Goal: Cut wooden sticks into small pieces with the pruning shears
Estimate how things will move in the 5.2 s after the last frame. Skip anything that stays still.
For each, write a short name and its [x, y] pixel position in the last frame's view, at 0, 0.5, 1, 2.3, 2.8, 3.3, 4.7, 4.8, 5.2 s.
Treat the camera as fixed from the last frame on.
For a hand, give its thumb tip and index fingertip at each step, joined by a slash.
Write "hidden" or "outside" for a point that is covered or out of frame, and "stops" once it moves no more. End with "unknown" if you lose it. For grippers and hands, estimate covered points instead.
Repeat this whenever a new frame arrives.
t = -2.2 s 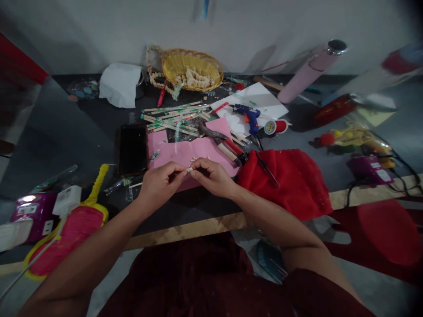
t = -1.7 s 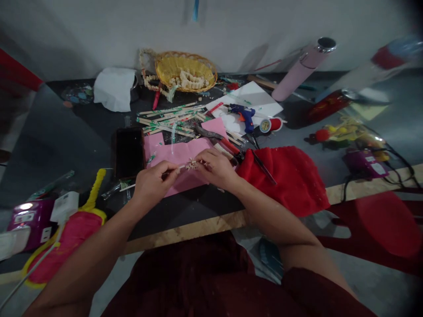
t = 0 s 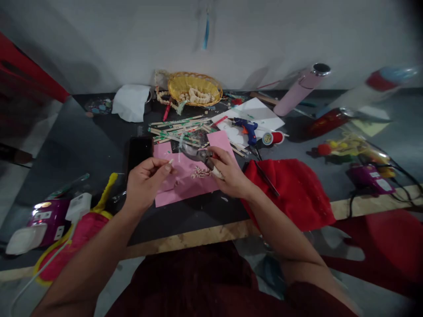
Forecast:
pruning shears with red and white handles: [205, 158] [194, 166] [191, 169] [193, 171] [193, 173] [200, 165] [201, 168] stops
thin wooden stick: [169, 164] [167, 162] [168, 168] [171, 173] [171, 173] [176, 167] [178, 176] [178, 176] [180, 179]
left hand: [172, 166]/[171, 165] [170, 165]/[171, 165] [174, 169]/[174, 169] [174, 172]/[176, 176] [177, 173]/[175, 181] [177, 171]/[175, 169] [183, 177]/[179, 182] [183, 178]/[178, 183] [184, 180]/[178, 186]
right hand: [214, 173]/[203, 161] [210, 181]/[196, 170] [208, 183]/[194, 173] [208, 179]/[197, 160] [208, 181]/[195, 162] [209, 175]/[202, 155] [213, 178]/[201, 156] [213, 178]/[201, 157] [215, 174]/[203, 155]

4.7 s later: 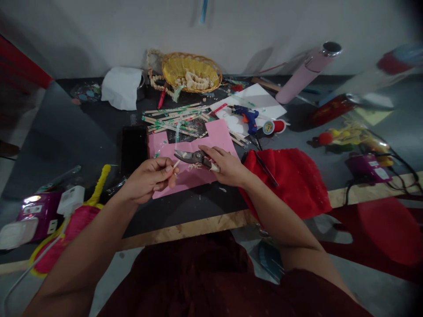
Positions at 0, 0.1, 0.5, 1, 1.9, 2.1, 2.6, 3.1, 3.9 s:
pruning shears with red and white handles: [199, 158] [200, 159] [202, 158] [222, 137] stops
thin wooden stick: [174, 166] [175, 166] [176, 170] [185, 164] [190, 179] [190, 180] [189, 180] [184, 170] [186, 170]
left hand: [180, 167]/[176, 173] [179, 168]/[175, 174] [181, 171]/[174, 177] [183, 169]/[183, 174] [184, 179]/[181, 188] [183, 179]/[179, 189] [181, 180]/[178, 189] [180, 171]/[178, 179] [183, 173]/[182, 176]
right hand: [212, 168]/[199, 146] [212, 169]/[199, 147] [214, 165]/[201, 144] [219, 149]/[225, 132] [198, 179]/[200, 187] [198, 180]/[196, 188] [198, 180]/[195, 188] [207, 159]/[202, 158] [213, 152]/[206, 150]

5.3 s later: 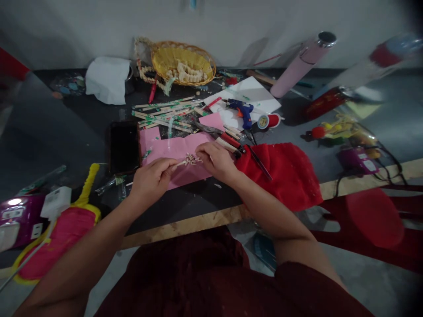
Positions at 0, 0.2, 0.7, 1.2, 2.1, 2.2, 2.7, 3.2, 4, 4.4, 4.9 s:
right hand: [197, 153]/[194, 154] [194, 161]/[187, 161] [191, 166]/[187, 167] [198, 158]/[199, 164] [194, 163]/[190, 161] [194, 162]/[190, 161] [192, 165]/[189, 165] [187, 170]/[187, 164] [185, 172]/[184, 172] [184, 173]/[183, 171] [185, 170]/[184, 171]

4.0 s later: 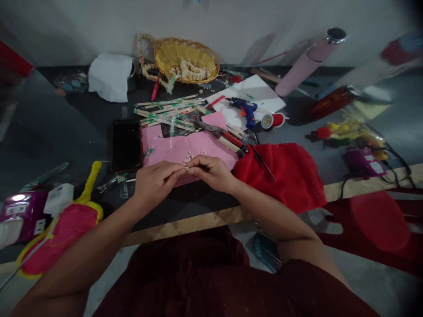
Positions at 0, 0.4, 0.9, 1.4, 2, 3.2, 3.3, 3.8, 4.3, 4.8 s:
pruning shears with red and white handles: [220, 134] [220, 134] [220, 134] [220, 134] [220, 134] [216, 131] [218, 129] [222, 125] [237, 113] [188, 152]
thin wooden stick: [184, 168] [184, 167] [183, 167] [183, 168] [183, 168] [180, 162] [181, 161] [180, 161] [174, 158] [161, 149]
left hand: [182, 171]/[184, 168] [181, 169]/[183, 167] [181, 169]/[182, 167] [181, 169]/[182, 167] [181, 170]/[181, 167] [176, 165]/[177, 163] [176, 165]/[177, 163] [177, 166]/[178, 163] [173, 162]/[175, 160] [161, 152]/[164, 153]
right hand: [187, 172]/[186, 171] [186, 173]/[185, 170] [187, 169]/[186, 170] [186, 171]/[185, 169] [186, 171]/[186, 169] [215, 140]/[218, 140] [220, 138]/[225, 139] [224, 134]/[228, 133] [223, 143]/[219, 135] [202, 165]/[193, 155]

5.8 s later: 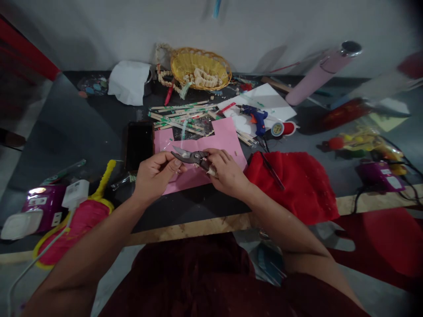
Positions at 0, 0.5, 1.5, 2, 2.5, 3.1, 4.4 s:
left hand: [181, 160]/[184, 165] [184, 164]/[185, 165] [183, 161]/[184, 167] [183, 163]/[188, 166] [181, 162]/[184, 164] [182, 163]/[186, 166] [188, 167]/[187, 174]
right hand: [208, 170]/[202, 161] [211, 169]/[204, 150] [213, 165]/[207, 150] [214, 165]/[207, 148] stops

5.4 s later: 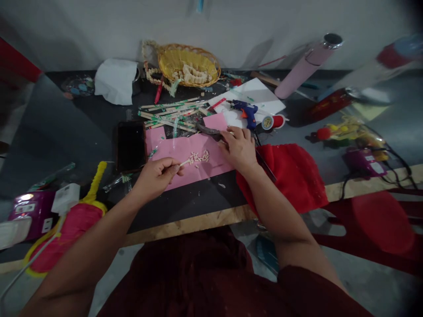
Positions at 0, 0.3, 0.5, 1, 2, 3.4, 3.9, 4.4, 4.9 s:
thin wooden stick: [184, 164] [189, 170] [190, 176] [189, 180] [184, 169] stops
left hand: [182, 167]/[183, 172] [183, 172]/[187, 171] [187, 178]/[190, 178] [188, 180]/[186, 185] [183, 171]/[184, 170] [186, 173]/[185, 173] stops
right hand: [218, 143]/[219, 133] [198, 163]/[197, 168] [192, 178]/[197, 185] [193, 181]/[193, 191] [206, 154]/[201, 152] [204, 157]/[200, 157] [207, 157]/[196, 155] [208, 155]/[199, 156] [207, 156]/[203, 159]

